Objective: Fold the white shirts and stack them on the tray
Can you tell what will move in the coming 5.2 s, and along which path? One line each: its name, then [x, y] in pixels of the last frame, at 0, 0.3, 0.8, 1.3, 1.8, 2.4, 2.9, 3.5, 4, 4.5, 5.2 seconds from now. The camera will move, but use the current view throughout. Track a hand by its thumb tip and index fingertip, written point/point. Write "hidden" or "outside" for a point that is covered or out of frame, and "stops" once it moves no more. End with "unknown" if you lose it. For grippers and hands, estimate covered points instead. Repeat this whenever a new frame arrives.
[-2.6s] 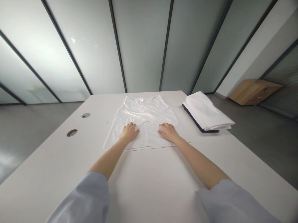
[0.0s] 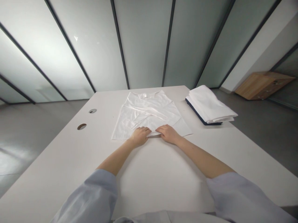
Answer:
white shirt: [149, 114] [150, 114] [148, 112] [152, 123] [149, 123] [148, 122] [148, 121] [148, 113] [149, 115] [149, 116] [149, 119]
left hand: [147, 137]/[151, 133] [126, 137]/[135, 130] [114, 132]/[120, 130] [108, 116]/[110, 117] [128, 111]/[125, 106] [133, 121]/[130, 117] [145, 125]/[142, 123] [148, 120]/[144, 116] [132, 121]/[127, 117] [130, 123]/[125, 118] [133, 121]/[130, 119]
right hand: [161, 134]/[155, 132] [176, 134]/[167, 127] [185, 131]/[176, 127] [198, 108]/[198, 110] [165, 105]/[166, 100] [162, 117]/[164, 113] [165, 117]/[165, 116] [149, 119]/[149, 116] [168, 117]/[170, 114] [169, 119]/[171, 115] [166, 118]/[167, 119]

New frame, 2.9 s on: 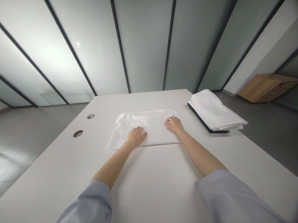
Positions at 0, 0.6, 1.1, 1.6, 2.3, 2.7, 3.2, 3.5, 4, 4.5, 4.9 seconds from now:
white shirt: [148, 128] [149, 119] [150, 121] [149, 122] [149, 125] [150, 131] [148, 130] [148, 131] [148, 128] [153, 129] [152, 132]
left hand: [145, 132]/[142, 129] [149, 126]/[145, 121] [132, 127]/[127, 122] [129, 129]/[124, 124] [132, 127]/[130, 124] [145, 123]/[144, 117] [130, 121]/[126, 117] [127, 124]/[123, 118] [136, 128]/[132, 122] [149, 135]/[143, 134] [135, 123]/[131, 122]
right hand: [166, 122]/[166, 121] [150, 125]/[150, 121] [170, 123]/[172, 119] [171, 124]/[173, 120] [167, 124]/[168, 125] [155, 120]/[154, 118] [165, 116]/[167, 113] [167, 117]/[169, 114] [164, 117]/[162, 115] [165, 123]/[164, 123] [170, 122]/[171, 120]

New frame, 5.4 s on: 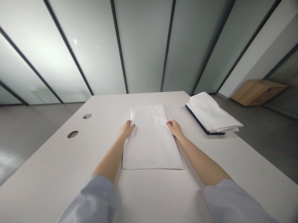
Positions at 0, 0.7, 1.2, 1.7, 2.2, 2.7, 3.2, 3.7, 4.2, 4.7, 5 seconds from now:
white shirt: [150, 134] [151, 139] [151, 139] [152, 140] [151, 138] [149, 96] [148, 119] stops
left hand: [134, 125]/[132, 122] [134, 123]/[127, 118] [134, 124]/[134, 122] [137, 132]/[137, 123] [133, 127]/[132, 124] [129, 91]/[127, 86] [131, 131]/[133, 126] [132, 130]/[132, 125] [129, 130]/[127, 123] [128, 126]/[126, 125] [126, 126]/[127, 127]
right hand: [167, 123]/[167, 124] [167, 124]/[168, 119] [168, 126]/[166, 122] [169, 129]/[164, 122] [170, 125]/[168, 123] [172, 89]/[171, 85] [168, 132]/[162, 126] stops

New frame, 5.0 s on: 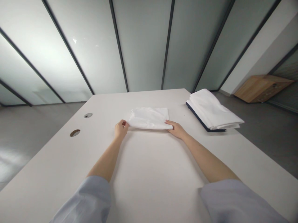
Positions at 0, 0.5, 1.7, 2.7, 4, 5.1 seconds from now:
white shirt: [149, 119] [148, 119] [150, 120] [151, 122] [151, 125] [144, 128]
left hand: [127, 124]/[127, 125] [127, 125]/[127, 124] [127, 130]/[129, 119] [134, 131]/[136, 126] [139, 123]/[138, 114] [120, 124]/[118, 121]
right hand: [167, 129]/[163, 123] [167, 129]/[164, 123] [171, 125]/[167, 121] [169, 128]/[167, 124] [164, 122]/[164, 115] [150, 127]/[149, 124]

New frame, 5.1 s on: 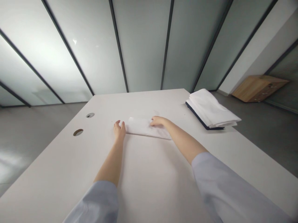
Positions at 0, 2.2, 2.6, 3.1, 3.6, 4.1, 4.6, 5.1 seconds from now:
white shirt: [146, 127] hidden [212, 103] [215, 104] stops
left hand: [122, 123]/[121, 120] [124, 125]/[122, 122] [125, 125]/[122, 122] [130, 126]/[130, 121] [141, 128]/[135, 120] [144, 130]/[137, 123] unknown

